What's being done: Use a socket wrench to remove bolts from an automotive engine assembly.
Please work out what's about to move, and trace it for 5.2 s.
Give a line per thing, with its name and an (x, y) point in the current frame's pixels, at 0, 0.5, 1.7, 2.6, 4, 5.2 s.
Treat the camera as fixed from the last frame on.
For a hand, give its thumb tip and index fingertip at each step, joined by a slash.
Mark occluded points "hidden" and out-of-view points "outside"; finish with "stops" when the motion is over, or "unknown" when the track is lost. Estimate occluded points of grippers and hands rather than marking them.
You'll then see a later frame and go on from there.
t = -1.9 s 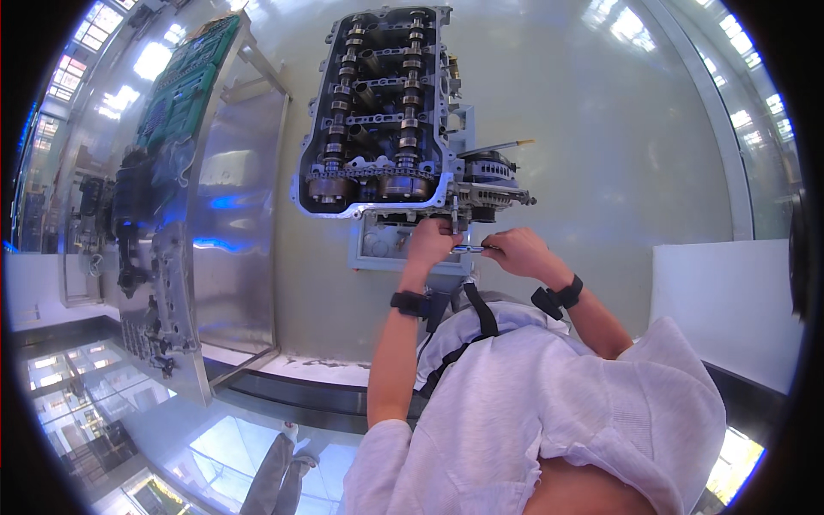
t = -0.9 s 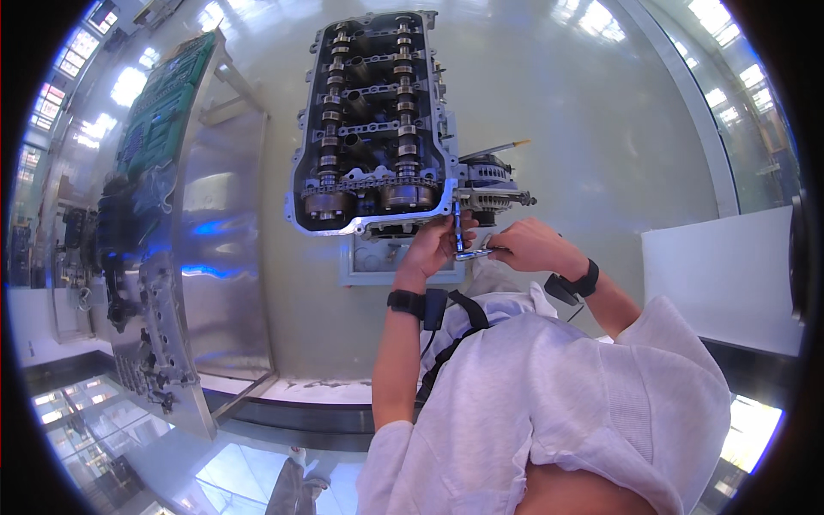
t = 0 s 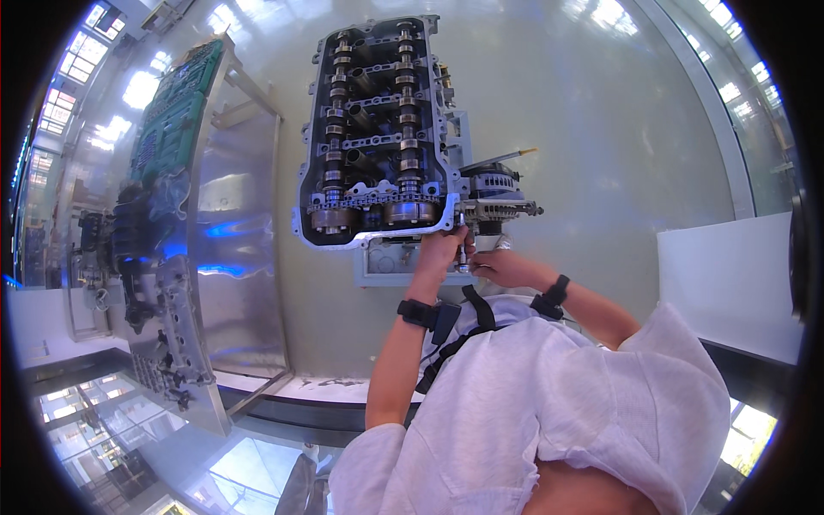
chrome ratchet socket wrench with black grip: (470, 265) (482, 258) (455, 260) (459, 254) (486, 262) (486, 261)
left hand: (464, 224)/(467, 230) (463, 242)/(472, 239) (453, 240)/(457, 232) (443, 228)/(447, 225) (465, 232)/(468, 235) (469, 222)/(474, 233)
right hand: (474, 272)/(474, 266) (494, 261)/(501, 255) (456, 265)/(454, 261) (457, 260)/(465, 250) (486, 269)/(495, 259) (484, 266)/(490, 256)

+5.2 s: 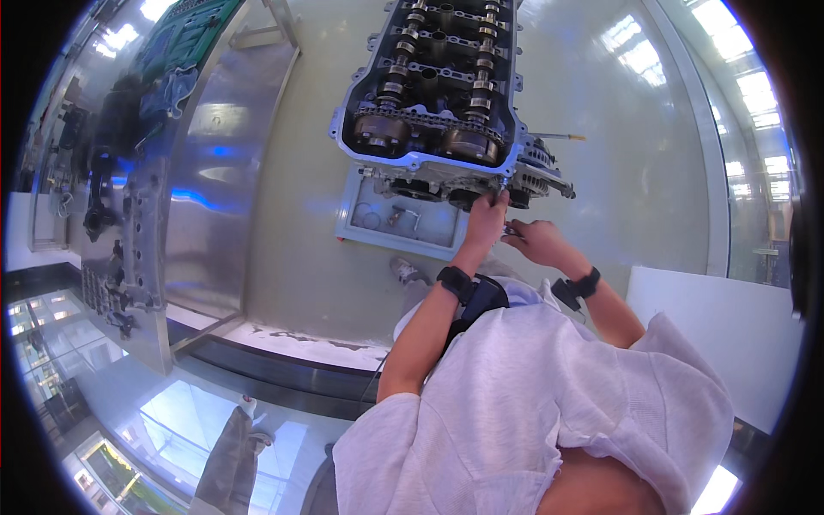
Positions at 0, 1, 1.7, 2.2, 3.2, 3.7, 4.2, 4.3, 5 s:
chrome ratchet socket wrench with black grip: (510, 232) (510, 222) (507, 220) (507, 217) (496, 231) (503, 231) (513, 234) (511, 233) (482, 235)
left hand: (505, 188)/(504, 202) (511, 195)/(504, 193) (507, 194)/(500, 192) (508, 195)/(501, 192) (504, 190)/(497, 188) (506, 193)/(499, 193) (503, 192)/(506, 202) (498, 192)/(503, 204) (479, 190)/(476, 201)
right hand: (507, 236)/(512, 229) (497, 233)/(493, 222) (485, 230)/(479, 215) (494, 228)/(493, 218) (485, 233)/(491, 235) (509, 237)/(513, 238) (520, 240)/(526, 240) (520, 236)/(527, 235) (486, 238)/(489, 241)

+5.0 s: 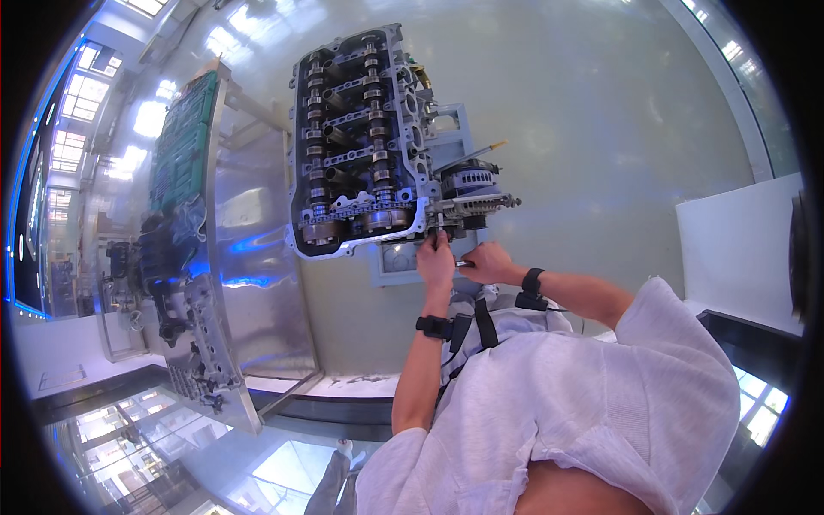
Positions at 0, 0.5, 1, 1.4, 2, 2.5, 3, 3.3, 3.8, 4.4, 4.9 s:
chrome ratchet socket wrench with black grip: (461, 264) (460, 261) (503, 281) (523, 292) (493, 301) (436, 269) (433, 270) (427, 268) (427, 266) (430, 269) (434, 261)
left hand: (441, 228)/(445, 236) (439, 226)/(440, 234) (445, 238)/(455, 242) (424, 222)/(429, 223) (430, 222)/(432, 220) (424, 237)/(429, 239) (426, 233)/(431, 235) (426, 235)/(430, 236) (425, 231)/(429, 235) (424, 233)/(429, 241) (428, 249)/(434, 248)
right hand: (466, 265)/(473, 265) (454, 263)/(460, 261) (511, 280)/(518, 278) (520, 294)/(532, 302) (494, 304)/(505, 307) (440, 277)/(458, 270) (434, 277)/(447, 267) (431, 272)/(439, 269) (431, 272)/(442, 268) (434, 276)/(445, 272) (438, 269)/(448, 261)

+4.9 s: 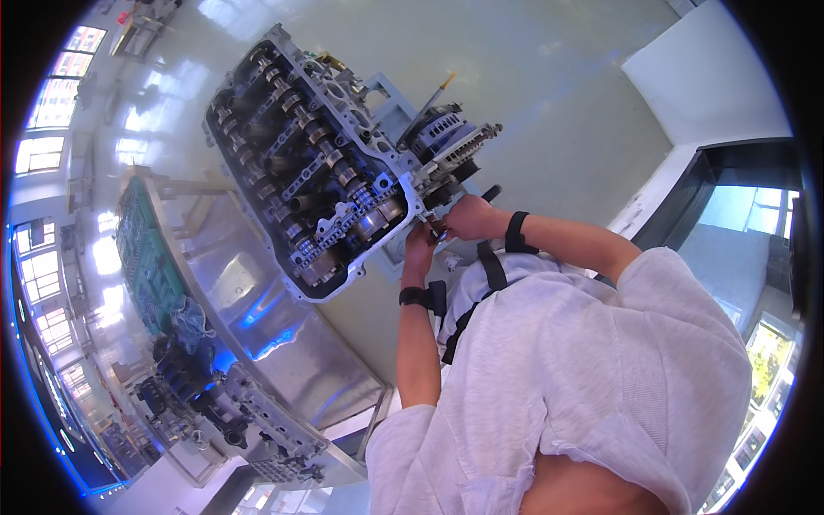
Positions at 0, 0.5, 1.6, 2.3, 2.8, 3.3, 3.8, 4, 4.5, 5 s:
chrome ratchet socket wrench with black grip: (442, 230) (439, 236) (485, 242) (489, 231) (492, 231) (491, 230) (490, 233) (492, 233) (486, 232) (482, 234)
left hand: (430, 222)/(435, 218) (427, 221)/(433, 215) (413, 201)/(417, 198) (407, 210)/(424, 211) (415, 210)/(428, 217) (411, 202)/(417, 199) (410, 203)/(412, 200) (424, 211)/(428, 209) (407, 206)/(413, 205) (396, 206)/(402, 203)
right hand: (450, 236)/(455, 223) (460, 235)/(462, 230) (503, 242)/(507, 237) (503, 232)/(509, 227) (505, 231)/(509, 225) (504, 230)/(508, 225) (501, 235)/(505, 230) (503, 236)/(509, 231) (494, 238)/(503, 235) (493, 238)/(500, 237)

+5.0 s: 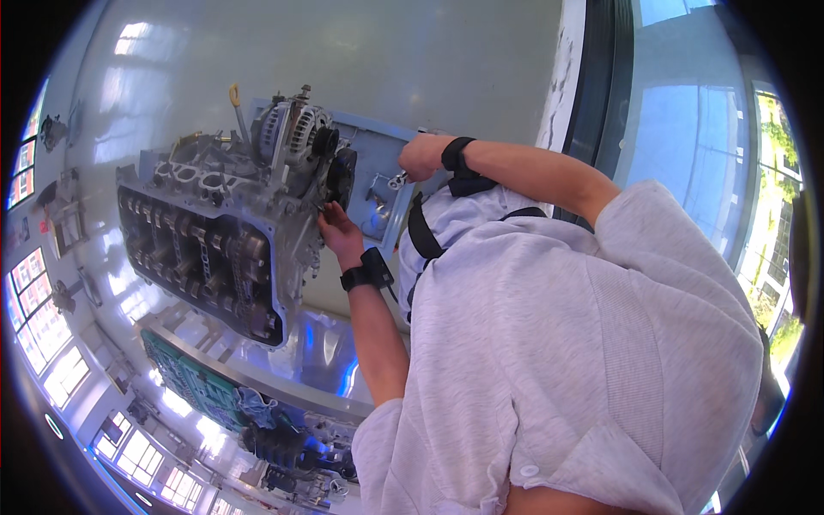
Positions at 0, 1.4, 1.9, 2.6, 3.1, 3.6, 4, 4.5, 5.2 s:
chrome ratchet socket wrench with black grip: (402, 178) (403, 155) (401, 154) (382, 173) (398, 197) (400, 198) (390, 187) (371, 195) (378, 189)
left hand: (318, 210)/(323, 202) (323, 204)/(324, 196) (320, 207)/(321, 199) (327, 205)/(331, 199) (347, 200)/(371, 191) (357, 216)/(370, 200) (360, 204)/(358, 200) (336, 203)/(344, 191) (344, 189)/(352, 183)
right hand: (413, 175)/(422, 168) (412, 153)/(421, 143) (411, 152)/(420, 142) (393, 166)/(400, 154) (390, 200)/(409, 197) (391, 197)/(408, 195) (391, 193)/(402, 185) (372, 204)/(370, 190) (379, 194)/(377, 181)

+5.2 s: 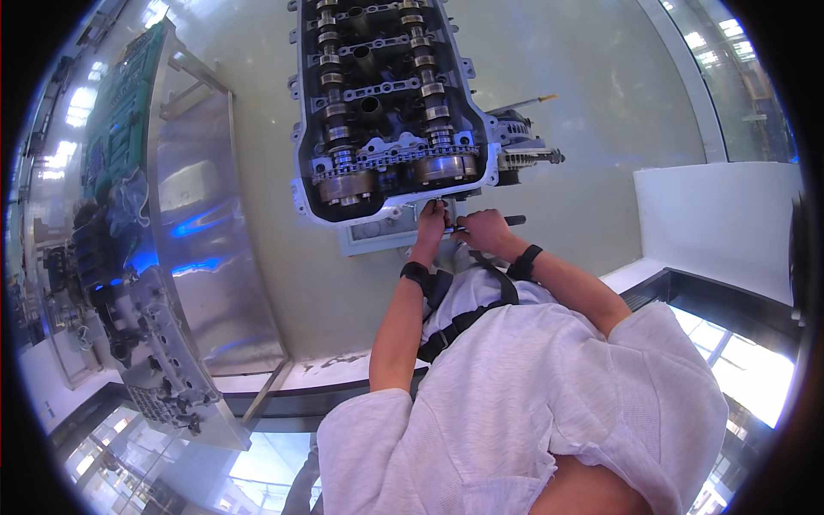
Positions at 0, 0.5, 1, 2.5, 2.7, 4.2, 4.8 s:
chrome ratchet socket wrench with black grip: (457, 228) (461, 231) (462, 228) (463, 225) (461, 210) (466, 220) (467, 223)
left hand: (440, 197)/(447, 201) (435, 197)/(442, 202) (437, 194)/(442, 202) (433, 200)/(427, 202) (450, 225)/(447, 209) (444, 198)/(447, 209) (445, 200)/(442, 211)
right hand: (458, 232)/(464, 224) (475, 231)/(476, 226) (475, 230)/(476, 223) (472, 229)/(478, 220) (482, 220)/(486, 216) (475, 226)/(481, 219) (476, 227)/(481, 219)

